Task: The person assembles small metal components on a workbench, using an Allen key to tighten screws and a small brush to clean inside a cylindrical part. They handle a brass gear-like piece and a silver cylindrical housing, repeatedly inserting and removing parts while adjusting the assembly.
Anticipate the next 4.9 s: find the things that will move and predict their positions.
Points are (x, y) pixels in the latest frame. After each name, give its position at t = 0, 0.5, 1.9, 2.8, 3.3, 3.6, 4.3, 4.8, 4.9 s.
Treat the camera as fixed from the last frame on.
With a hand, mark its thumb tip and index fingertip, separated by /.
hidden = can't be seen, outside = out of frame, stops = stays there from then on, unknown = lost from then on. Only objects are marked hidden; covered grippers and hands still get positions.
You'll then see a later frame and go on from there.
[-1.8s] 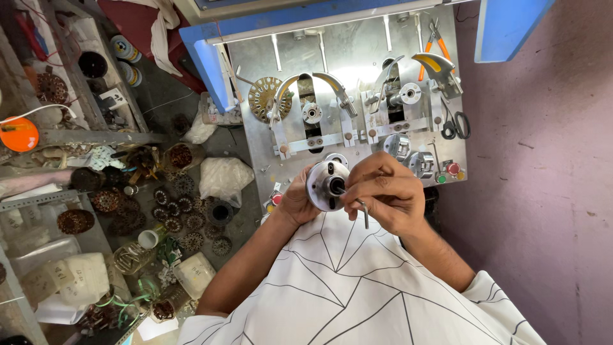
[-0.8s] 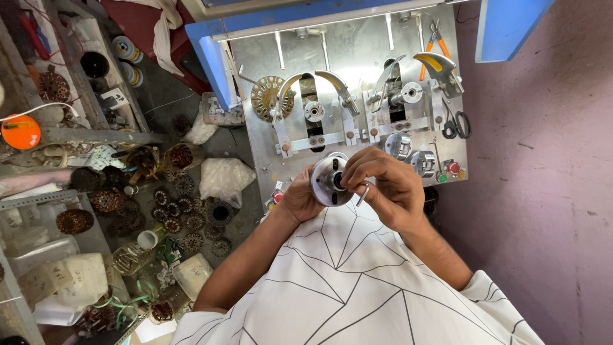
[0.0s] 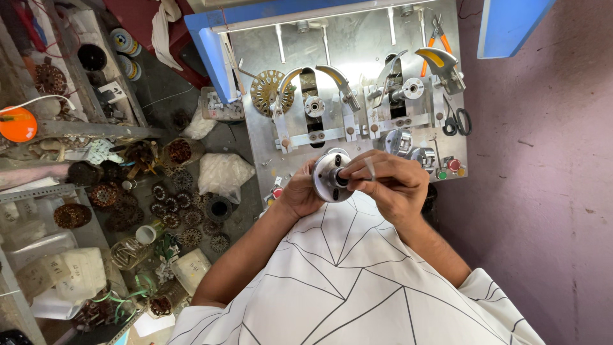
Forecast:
silver cylindrical flanged housing: (333, 177) (333, 178) (330, 191) (331, 192) (333, 196) (335, 195) (334, 188) (338, 174) (339, 173)
Allen key: (368, 171) (383, 165) (368, 169) (368, 190) (370, 195) (377, 191) (376, 184) (380, 169) (380, 169)
left hand: (322, 174)/(341, 161) (322, 173)/(342, 161) (314, 190)/(329, 178) (316, 192)/(328, 176) (318, 191)/(332, 180) (321, 192)/(336, 181) (319, 182)/(336, 172) (321, 169)/(340, 157) (323, 166)/(342, 154)
right hand: (356, 186)/(357, 175) (372, 172)/(359, 169) (361, 176)/(363, 169) (350, 188)/(345, 186) (355, 197)/(363, 191) (367, 190)/(358, 187) (361, 187)/(355, 183) (364, 178)/(372, 163) (367, 174)/(370, 164)

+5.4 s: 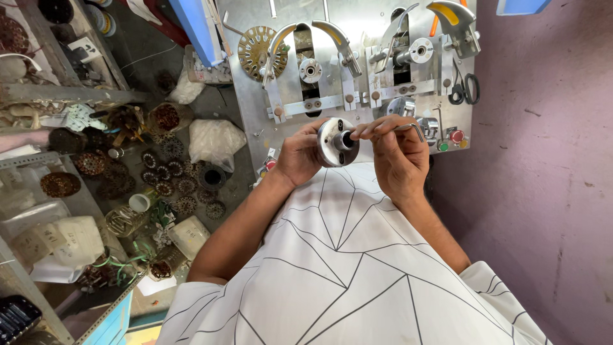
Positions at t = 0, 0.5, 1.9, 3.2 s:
silver cylindrical flanged housing: (337, 142) (339, 143) (398, 145) (455, 97)
Allen key: (400, 128) (403, 124) (436, 147) (497, 102)
left hand: (318, 138)/(343, 125) (320, 139)/(342, 122) (307, 124)/(307, 117) outside
right hand: (388, 134)/(380, 132) (394, 132)/(390, 127) (409, 152)/(417, 137) (473, 103)/(487, 84)

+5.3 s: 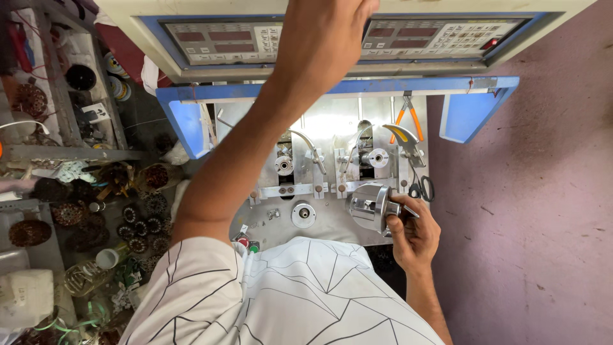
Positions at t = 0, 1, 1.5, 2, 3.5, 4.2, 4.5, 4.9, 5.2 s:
silver cylindrical flanged housing: (374, 208) (318, 244) (316, 246) (316, 247) (335, 234) (364, 228) (382, 224) (398, 204) (399, 189)
Allen key: (409, 211) (350, 247) (347, 247) (349, 250) (369, 239) (401, 237) (411, 230) (426, 209) (427, 192)
slotted square metal block: hidden (295, 235) (293, 240) (294, 240) (287, 233) (245, 187) (366, 42) outside outside
right hand: (388, 216)/(397, 197) (329, 254)/(339, 229) (326, 256)/(336, 232) (327, 259)/(338, 233) (348, 241)/(355, 223) (380, 239)/(387, 221) (392, 233)/(401, 217) (409, 211)/(417, 196) (409, 195)/(416, 181)

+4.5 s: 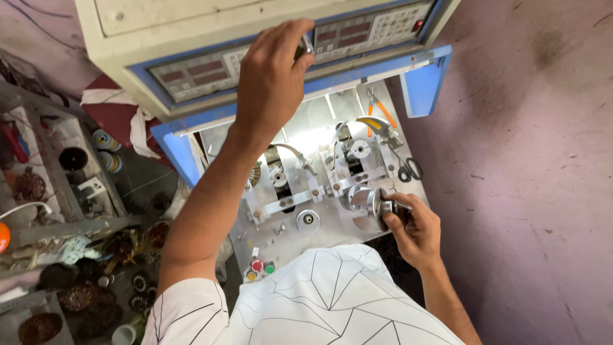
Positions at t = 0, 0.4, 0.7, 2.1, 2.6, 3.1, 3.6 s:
silver cylindrical flanged housing: (374, 208) (384, 187) (381, 173) (380, 175) (347, 211) (324, 244) (318, 250)
Allen key: (401, 205) (410, 184) (407, 169) (405, 170) (390, 219) (366, 249) (360, 249)
slotted square metal block: (306, 45) outside outside hidden (311, 208) (287, 257) (281, 266)
left hand: (309, 61)/(306, 29) outside outside unknown
right hand: (384, 213)/(389, 197) (395, 190)/(399, 175) (391, 176)/(395, 162) (390, 179)/(392, 162) (360, 221)/(371, 194) (336, 257)/(344, 224) (333, 262)/(341, 228)

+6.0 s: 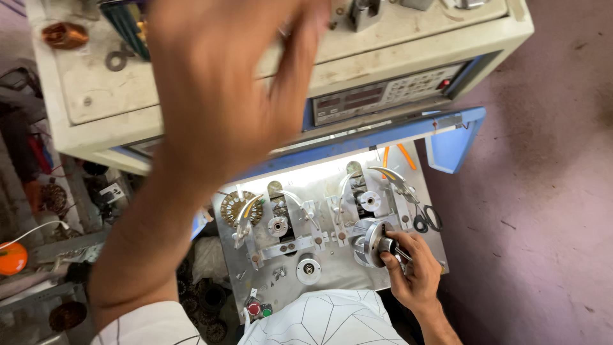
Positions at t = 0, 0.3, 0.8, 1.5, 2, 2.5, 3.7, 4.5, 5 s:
silver cylindrical flanged housing: (374, 243) (345, 245) (322, 248) (295, 275) (333, 296) (378, 310) (343, 308) (324, 315) (319, 319)
Allen key: (402, 253) (375, 250) (345, 251) (317, 281) hidden hidden (369, 306) (352, 320) (349, 324)
small metal insert block: (279, 273) (279, 273) (279, 273) (279, 273) (279, 273) (279, 273) (308, 307) (304, 320) (304, 326)
left hand: (300, 46)/(313, 45) (324, 242)/(322, 218) (314, 251)/(325, 230) (295, 280)/(298, 256) (302, 337)/(311, 302) (248, 313)/(243, 300) (307, 304)/(306, 297) (307, 321)/(301, 305) (309, 331)/(298, 295)
right hand: (382, 251)/(393, 233) (358, 252)/(365, 232) (333, 257)/(334, 234) (303, 290)/(310, 276) (348, 284)/(330, 286) (386, 302)/(372, 300) (364, 299)/(359, 308) (340, 316)/(342, 318) (338, 321)/(337, 321)

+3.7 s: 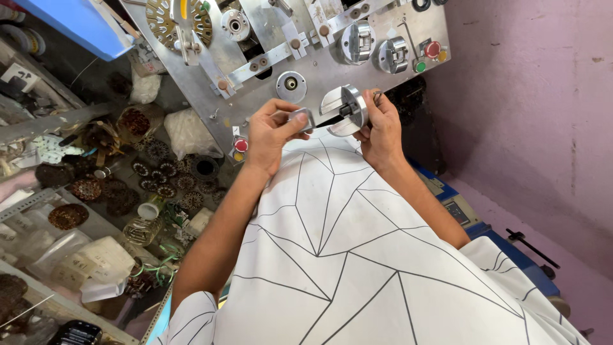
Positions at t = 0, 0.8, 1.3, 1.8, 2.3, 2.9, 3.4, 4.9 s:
silver cylindrical flanged housing: (346, 110) (325, 109) (319, 110) (298, 114) (288, 140) (295, 144) (295, 145) (283, 135)
Allen key: (377, 97) (362, 101) (360, 102) (341, 101) (341, 154) (326, 160) (322, 157) (320, 128)
left hand: (300, 116)/(297, 112) (304, 126)/(292, 113) (309, 127)/(284, 93) (289, 123)/(276, 82) (264, 144)/(270, 97) (277, 145)/(280, 103) (277, 145)/(284, 103) (260, 133)/(276, 93)
right hand: (369, 91)/(365, 103) (346, 99)/(348, 106) (345, 100)/(343, 108) (336, 110)/(331, 104) (345, 154)/(329, 143) (300, 170)/(299, 159) (318, 187)/(297, 143) (312, 126)/(281, 132)

